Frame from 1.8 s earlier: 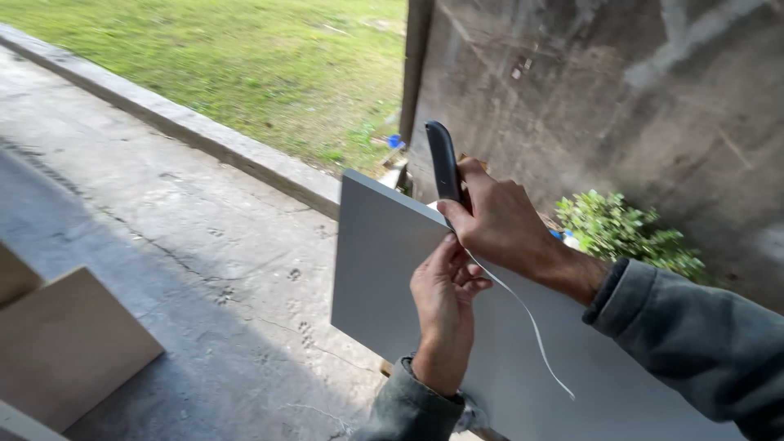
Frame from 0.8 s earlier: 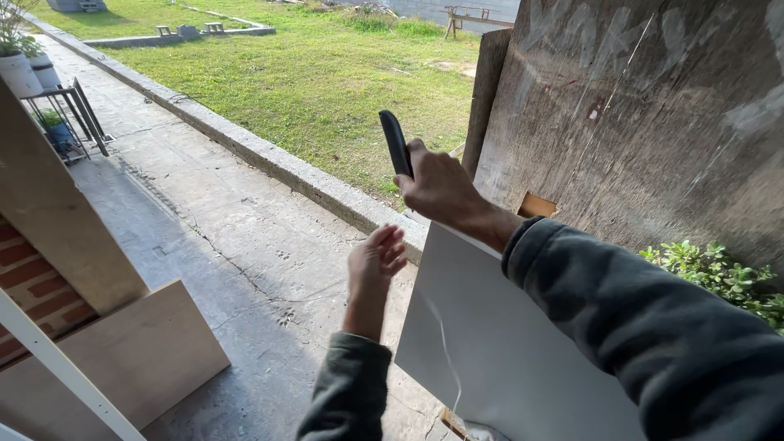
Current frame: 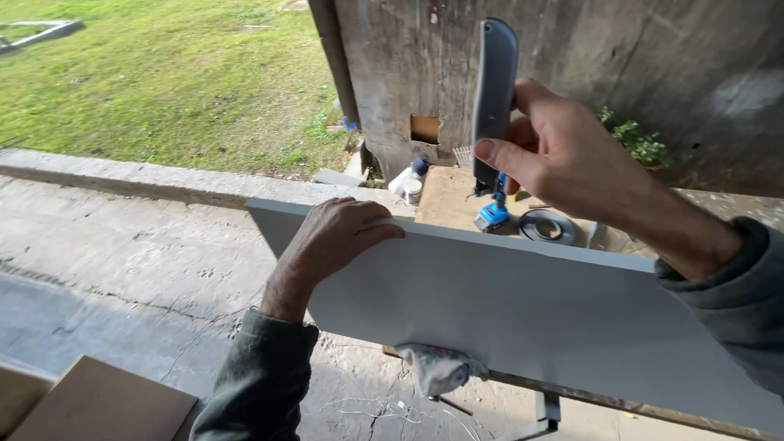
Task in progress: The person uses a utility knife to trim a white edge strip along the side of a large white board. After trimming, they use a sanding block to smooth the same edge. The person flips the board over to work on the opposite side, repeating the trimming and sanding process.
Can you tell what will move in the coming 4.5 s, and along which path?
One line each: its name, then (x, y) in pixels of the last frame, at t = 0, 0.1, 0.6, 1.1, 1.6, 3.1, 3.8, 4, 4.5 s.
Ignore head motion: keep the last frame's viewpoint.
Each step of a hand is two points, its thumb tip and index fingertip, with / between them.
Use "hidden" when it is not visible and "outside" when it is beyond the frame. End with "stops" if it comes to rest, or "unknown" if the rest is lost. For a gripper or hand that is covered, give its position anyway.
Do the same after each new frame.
gray utility knife: (492, 104) (570, 124) outside outside hidden outside outside outside outside
left hand: (397, 233)/(391, 230) (432, 241)/(425, 235) (536, 274)/(518, 245) (782, 317)/(747, 297) outside outside outside outside outside
right hand: (486, 150)/(487, 123) (554, 172)/(554, 148) outside outside outside outside outside outside outside

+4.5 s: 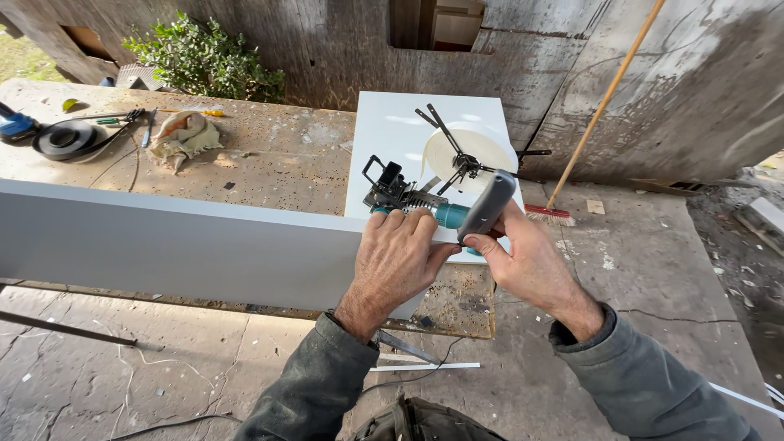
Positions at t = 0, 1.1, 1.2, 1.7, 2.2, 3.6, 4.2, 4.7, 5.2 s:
gray utility knife: (486, 207) (439, 204) (438, 205) (417, 199) (331, 190) (85, 154) outside outside outside
left hand: (456, 249)/(426, 231) (448, 242)/(428, 220) (449, 243)/(425, 229) (426, 237)/(405, 226) (348, 232)/(327, 219) (133, 204)/(113, 196) (56, 186)/(36, 176) outside outside
right hand: (471, 240)/(480, 217) (443, 234)/(456, 218) (443, 235)/(457, 215) (419, 230)/(432, 210) (334, 221)/(348, 202) (93, 193)/(107, 169) (2, 170)/(9, 138) outside outside

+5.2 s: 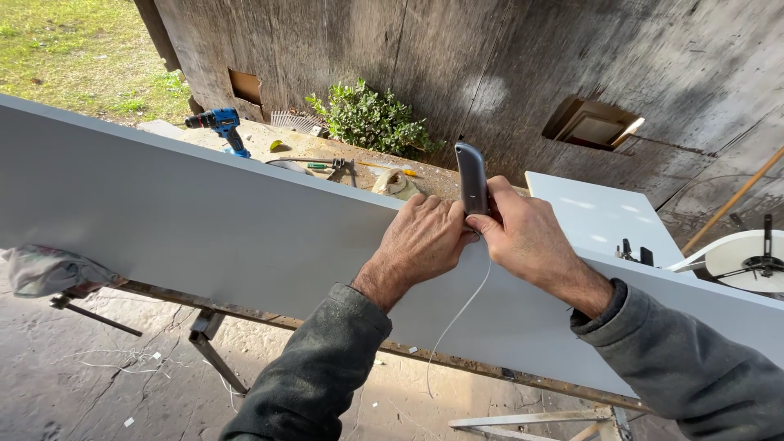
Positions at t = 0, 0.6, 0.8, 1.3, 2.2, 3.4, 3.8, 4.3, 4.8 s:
gray utility knife: (473, 183) (421, 166) (394, 160) (310, 137) (196, 123) (62, 94) (21, 86) outside (15, 52)
left hand: (472, 235)/(451, 221) (426, 223)/(404, 206) (400, 216)/(381, 199) (324, 194)/(304, 179) (223, 184)/(206, 167) (97, 157)/(81, 138) (64, 150)/(45, 133) (22, 142)/(6, 125) (9, 148)/(8, 136)
right hand: (470, 218)/(481, 200) (418, 201)/(429, 183) (392, 197)/(404, 177) (307, 174)/(321, 154) (193, 159)/(208, 139) (61, 134)/(77, 113) (21, 125)/(35, 104) outside (5, 99)/(26, 84)

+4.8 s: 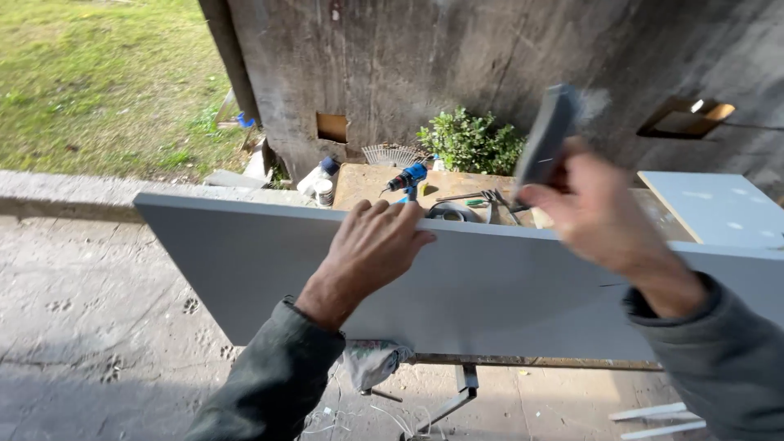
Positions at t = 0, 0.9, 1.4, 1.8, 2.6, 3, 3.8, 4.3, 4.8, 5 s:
gray utility knife: (543, 146) (704, 219) outside outside outside outside outside outside outside outside
left hand: (431, 235)/(412, 222) (579, 258)/(559, 238) (706, 267)/(668, 249) (750, 269)/(710, 263) outside outside outside outside outside outside
right hand: (530, 193)/(535, 175) (676, 251)/(683, 234) outside outside outside outside outside outside outside outside

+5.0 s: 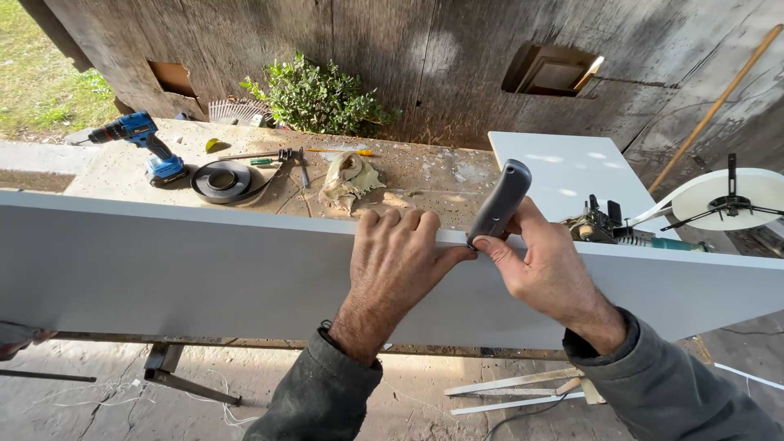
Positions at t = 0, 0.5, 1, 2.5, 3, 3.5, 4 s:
gray utility knife: (499, 205) (485, 196) (452, 194) (358, 186) (287, 182) (204, 173) (114, 166)
left hand: (470, 255)/(425, 233) (456, 248)/(424, 238) (434, 244)/(407, 235) (343, 239)/(326, 230) (283, 236)/(272, 226) (217, 232)/(203, 220) (141, 230)/(128, 215)
right hand: (482, 242)/(491, 221) (469, 235)/(483, 216) (439, 235)/(451, 214) (347, 230)/(357, 201) (279, 226)/(289, 206) (199, 217)/(209, 194) (111, 214)/(119, 187)

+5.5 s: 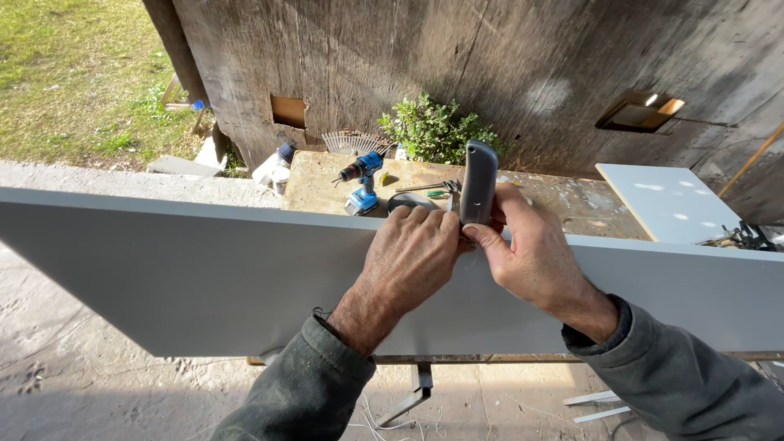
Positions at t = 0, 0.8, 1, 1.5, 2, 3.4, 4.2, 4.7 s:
gray utility knife: (478, 187) (419, 182) (380, 176) (318, 228) (501, 297) (540, 199) (505, 198) (483, 197)
left hand: (460, 238)/(443, 232) (403, 238)/(389, 230) (369, 236)/(355, 225) (286, 244)/(278, 227) (419, 244)/(404, 238) (508, 247)/(481, 238) (472, 247)/(462, 236) (449, 250)/(442, 239)
right hand: (469, 229)/(478, 206) (409, 226)/(420, 205) (371, 221)/(382, 194) (304, 261)/(321, 243) (478, 324)/(482, 315) (519, 232)/(535, 212) (486, 235)/(501, 217) (464, 235)/(481, 217)

